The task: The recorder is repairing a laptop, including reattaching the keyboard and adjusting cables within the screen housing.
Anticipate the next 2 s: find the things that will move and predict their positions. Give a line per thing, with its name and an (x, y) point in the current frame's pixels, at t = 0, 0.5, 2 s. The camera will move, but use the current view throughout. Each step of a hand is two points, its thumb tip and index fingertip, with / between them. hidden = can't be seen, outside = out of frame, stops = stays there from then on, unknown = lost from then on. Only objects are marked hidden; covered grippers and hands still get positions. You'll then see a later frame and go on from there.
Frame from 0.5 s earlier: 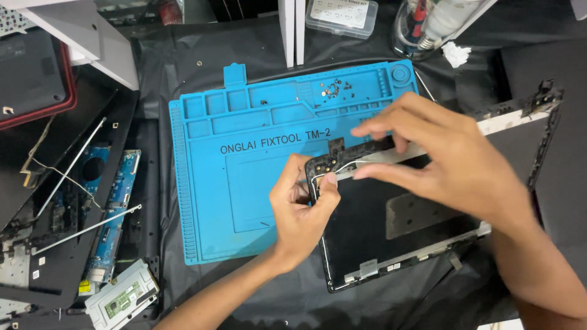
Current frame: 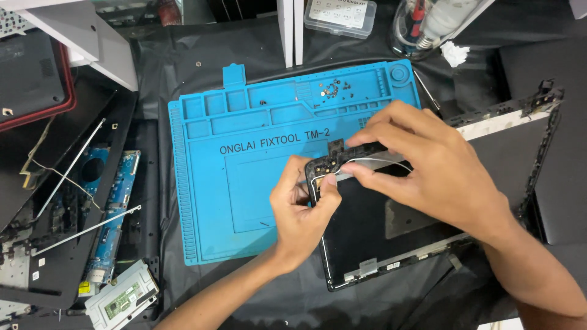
black laptop screen housing: (431, 195) (434, 197) (389, 213)
thin white antenna cable: (365, 159) (365, 157) (334, 158)
left hand: (333, 178)/(322, 177) (332, 177)/(322, 174) (289, 170)/(297, 175)
right hand: (352, 175)/(356, 144) (347, 178)/(355, 148) (304, 166)/(313, 154)

